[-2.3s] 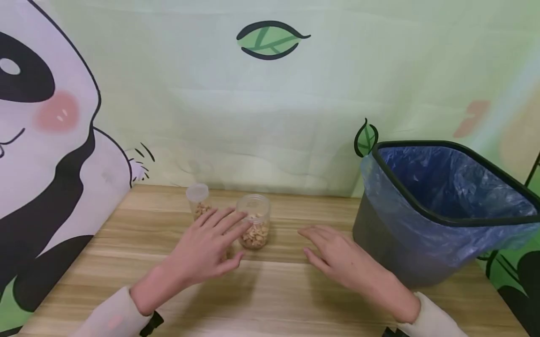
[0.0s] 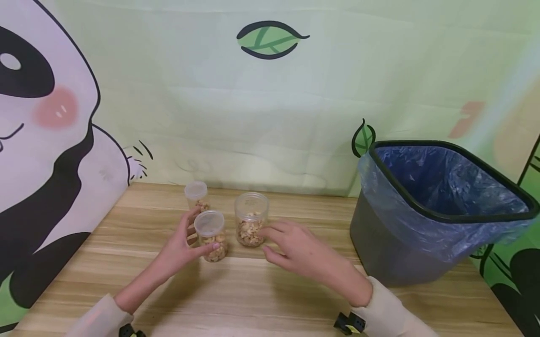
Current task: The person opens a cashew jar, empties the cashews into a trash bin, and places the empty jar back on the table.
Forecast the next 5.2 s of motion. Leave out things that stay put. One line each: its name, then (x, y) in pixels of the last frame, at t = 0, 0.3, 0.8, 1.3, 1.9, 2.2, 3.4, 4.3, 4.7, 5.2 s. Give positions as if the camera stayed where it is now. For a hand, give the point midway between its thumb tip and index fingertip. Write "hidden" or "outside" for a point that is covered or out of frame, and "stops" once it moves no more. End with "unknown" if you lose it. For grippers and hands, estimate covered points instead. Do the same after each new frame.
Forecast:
medium clear cashew jar: (213, 241) (212, 240) (212, 239) (212, 241) (211, 244) (211, 246) (213, 249) (214, 257) (216, 264) (219, 265)
round translucent jar lid: (209, 223) (209, 223) (209, 223) (209, 223) (207, 223) (206, 223) (206, 225) (208, 234) (211, 244) (215, 246)
left hand: (211, 221) (213, 222) (217, 223) (219, 223) (220, 226) (221, 226) (224, 234) (224, 240) (224, 251) (226, 252)
right hand: (256, 235) (249, 234) (237, 228) (223, 226) (207, 218) (204, 216) (206, 228) (205, 231) (208, 244) (209, 245)

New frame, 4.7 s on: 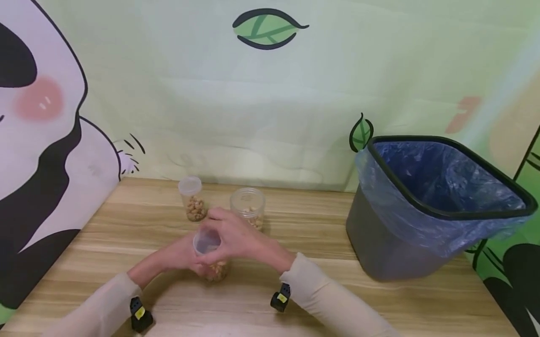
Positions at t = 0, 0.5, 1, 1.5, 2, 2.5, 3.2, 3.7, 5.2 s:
left hand: (220, 248) (222, 249) (220, 235) (221, 234) (222, 239) (223, 239) (224, 237) (224, 241) (220, 247)
right hand: (203, 241) (204, 242) (200, 230) (203, 228) (203, 233) (208, 228) (204, 231) (203, 226) (199, 240)

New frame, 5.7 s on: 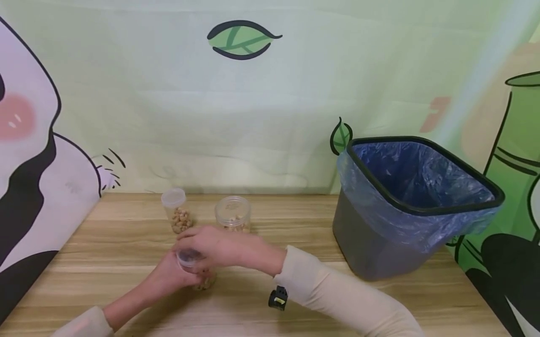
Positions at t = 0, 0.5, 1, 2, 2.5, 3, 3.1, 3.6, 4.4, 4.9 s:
round translucent jar lid: (191, 256) (189, 251) (184, 252) (190, 250) (186, 251) (189, 241) (193, 237) (211, 228) (251, 229) (265, 237)
right hand: (187, 251) (185, 243) (186, 245) (187, 244) (181, 242) (187, 236) (189, 233) (207, 227) (243, 226) (257, 235)

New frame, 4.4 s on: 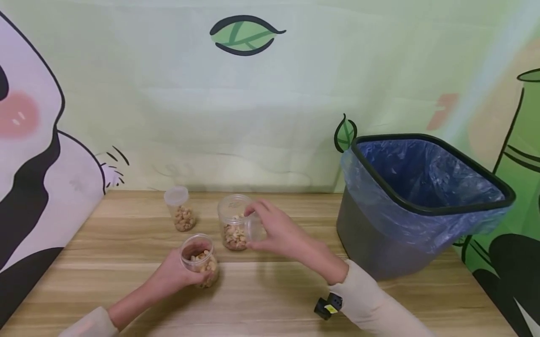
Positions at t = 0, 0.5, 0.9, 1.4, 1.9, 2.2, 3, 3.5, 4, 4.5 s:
medium clear cashew jar: (200, 261) (200, 261) (200, 262) (200, 261) (200, 260) (199, 260) (199, 261) (200, 261) (203, 261) (214, 252)
round translucent jar lid: (254, 227) (267, 236) (266, 249) (255, 242) (251, 238) (252, 236) (255, 233) stops
wide clear jar of nuts: (235, 223) (235, 223) (235, 223) (229, 218) (224, 222) stops
left hand: (215, 254) (215, 255) (215, 254) (215, 254) (215, 254) (214, 253) (215, 254) (216, 253) (219, 254) (229, 248)
right hand: (245, 225) (260, 233) (262, 242) (252, 237) (255, 240) (255, 235) (255, 228) (262, 219) (301, 218) (434, 208)

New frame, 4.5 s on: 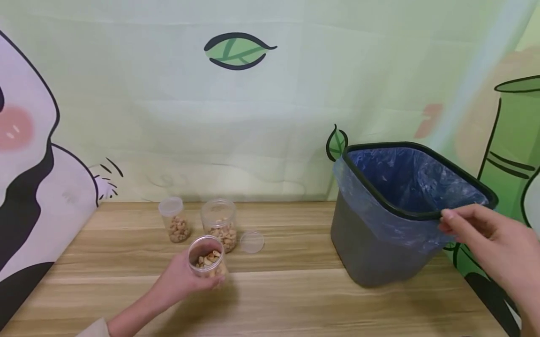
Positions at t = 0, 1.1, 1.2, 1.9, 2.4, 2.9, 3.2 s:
medium clear cashew jar: (208, 261) (233, 226) (244, 216) (286, 165) (306, 139) (317, 140) hidden
gray trash bin with blue liner: (405, 212) (363, 192) (363, 191) (363, 192) (364, 192) (364, 191) hidden
left hand: (224, 257) (251, 226) (260, 218) (291, 171) (304, 147) (313, 144) unknown
right hand: (422, 212) (410, 182) (406, 182) (400, 179) (398, 178) (404, 177) unknown

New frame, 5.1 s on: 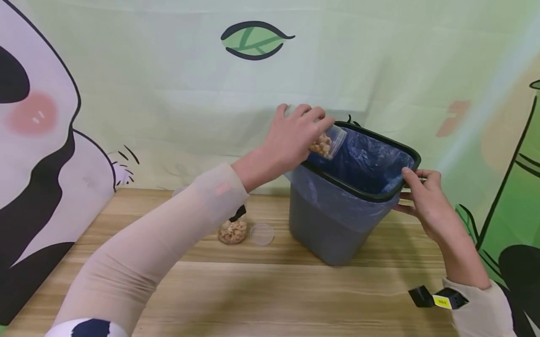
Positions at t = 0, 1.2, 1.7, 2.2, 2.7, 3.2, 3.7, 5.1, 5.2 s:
medium clear cashew jar: (320, 137) (327, 143) (326, 142) (328, 144) (327, 144) (319, 136) (310, 128) (313, 122) hidden
right hand: (394, 171) (391, 173) (382, 174) (380, 172) (390, 169) (390, 170) unknown

